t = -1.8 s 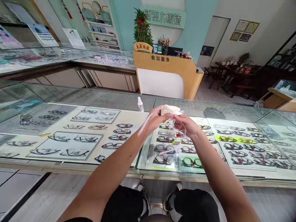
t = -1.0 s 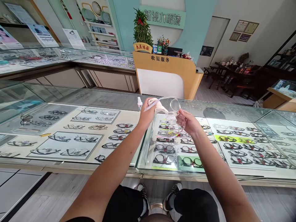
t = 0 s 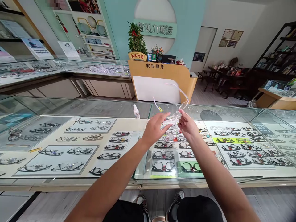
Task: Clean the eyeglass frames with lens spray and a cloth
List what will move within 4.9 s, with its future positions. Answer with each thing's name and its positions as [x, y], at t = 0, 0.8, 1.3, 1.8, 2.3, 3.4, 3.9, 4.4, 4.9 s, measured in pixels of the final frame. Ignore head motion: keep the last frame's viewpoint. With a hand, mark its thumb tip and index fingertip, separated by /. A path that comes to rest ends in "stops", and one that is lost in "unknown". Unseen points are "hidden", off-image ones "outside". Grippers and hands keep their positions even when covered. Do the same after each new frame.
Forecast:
clear eyeglasses with yellow tag: [178, 109] [175, 110] [176, 117] [172, 116] [166, 112] hidden hidden hidden hidden
left hand: [171, 125]/[170, 114] [168, 121]/[166, 118] [170, 125]/[167, 121] [163, 117]/[159, 113] [151, 107]/[154, 109] unknown
right hand: [181, 110]/[179, 111] [177, 113]/[177, 115] [193, 106]/[187, 104] [190, 110]/[183, 108] [181, 112]/[177, 109] unknown

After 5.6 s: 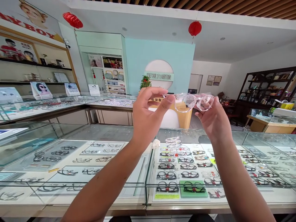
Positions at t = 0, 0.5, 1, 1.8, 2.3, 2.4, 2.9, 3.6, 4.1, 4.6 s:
clear eyeglasses with yellow tag: [194, 102] [184, 101] [181, 104] [172, 128] [168, 134] [167, 134] [166, 136] [167, 139] stops
left hand: [173, 94]/[168, 95] [159, 93]/[164, 92] [160, 98]/[163, 99] [162, 124]/[163, 126] [160, 130]/[161, 133] [160, 130]/[160, 133] [158, 130]/[161, 133] [164, 132]/[167, 135] [165, 133]/[164, 136] [169, 136]/[168, 139]
right hand: [215, 98]/[199, 95] [214, 100]/[206, 95] [205, 104]/[199, 101] [183, 124]/[179, 126] [178, 129]/[174, 131] [177, 131]/[173, 132] [174, 133]/[173, 134] [169, 140]/[168, 140] [170, 137]/[170, 138] [168, 141]/[168, 137]

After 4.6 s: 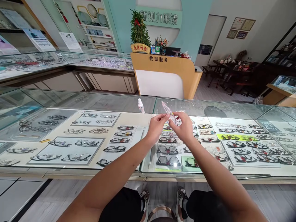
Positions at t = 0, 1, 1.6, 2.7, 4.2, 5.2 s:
clear eyeglasses with yellow tag: [170, 113] [171, 123] stops
left hand: [171, 114]/[170, 116] [184, 143]/[180, 145] [183, 143]/[180, 144] [174, 118]/[165, 124] [159, 113]/[152, 116] [170, 114]/[167, 118]
right hand: [170, 120]/[170, 115] [184, 130]/[183, 131] [183, 134]/[182, 134] [177, 118]/[175, 116] [180, 123]/[181, 124] [178, 117]/[178, 117]

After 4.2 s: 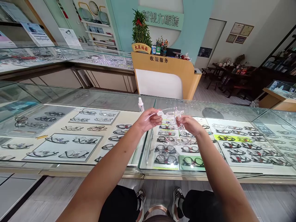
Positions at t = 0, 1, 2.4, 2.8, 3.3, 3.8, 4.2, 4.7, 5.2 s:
clear pink eyeglasses with red tag: [176, 117] [172, 117] [189, 107] [186, 108] [179, 113] [171, 115] [170, 115] [176, 111] [176, 112]
small white spray bottle: [141, 105] [141, 105] [140, 104] [141, 101] [153, 111] [162, 116] [165, 117] [166, 119] [168, 120]
left hand: [159, 112]/[152, 115] [170, 113]/[167, 117] [145, 107]/[142, 105] [146, 102]/[145, 102] [146, 96]/[154, 114] [165, 111]/[162, 120] [166, 112]/[164, 121] [170, 118]/[165, 125] [174, 121]/[171, 125]
right hand: [179, 122]/[180, 124] [177, 116]/[177, 116] [188, 109]/[191, 111] [184, 110]/[188, 113] [177, 114]/[180, 117] [171, 120]/[172, 121] [171, 120]/[172, 122] [178, 113]/[179, 115] [178, 115]/[179, 117]

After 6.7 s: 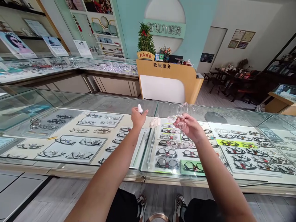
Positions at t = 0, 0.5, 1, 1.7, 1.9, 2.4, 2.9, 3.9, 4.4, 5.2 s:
clear pink eyeglasses with red tag: [179, 116] [180, 116] [178, 117] [175, 119] [175, 118] [174, 117] [175, 117] [170, 121] stops
cream cleaning cloth: [155, 122] [158, 120] [166, 114] [168, 119] [166, 117] [163, 113] [168, 113] [169, 117] stops
left hand: [146, 110]/[139, 109] [159, 123]/[159, 121] [170, 116]/[168, 113] [171, 121]/[172, 122] [171, 117]/[170, 119] [162, 117]/[164, 108] [166, 112]/[166, 110] [168, 112]/[169, 121] [171, 115]/[170, 119] [167, 112]/[169, 117]
right hand: [184, 120]/[183, 120] [184, 120]/[182, 121] [181, 121]/[179, 122] [177, 123]/[177, 124] [179, 122]/[178, 123] [177, 120]/[178, 122] [176, 121]/[176, 123] [169, 126]/[167, 124] [170, 124]/[169, 124] [171, 123]/[169, 124]

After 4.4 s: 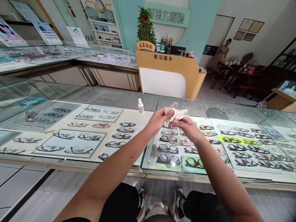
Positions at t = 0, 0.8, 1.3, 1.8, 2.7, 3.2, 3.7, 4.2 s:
clear pink eyeglasses with red tag: [173, 116] [174, 116] [180, 112] [181, 115] [183, 119] [176, 113] [178, 114] [179, 112]
cream cleaning cloth: [175, 113] [175, 112] [170, 107] [172, 100] [180, 105] [174, 114] [179, 125] [182, 130]
left hand: [175, 111]/[173, 116] [170, 107]/[172, 113] [167, 106]/[167, 105] [165, 114]/[176, 103] [171, 119]/[184, 111] [176, 116]/[177, 113] [182, 126]/[180, 124] [179, 120]/[178, 123]
right hand: [173, 121]/[171, 121] [174, 120]/[172, 121] [182, 114]/[181, 116] [184, 113]/[181, 116] [183, 114]/[183, 120] [184, 114]/[182, 109] [180, 116]/[178, 114] [181, 115]/[179, 115]

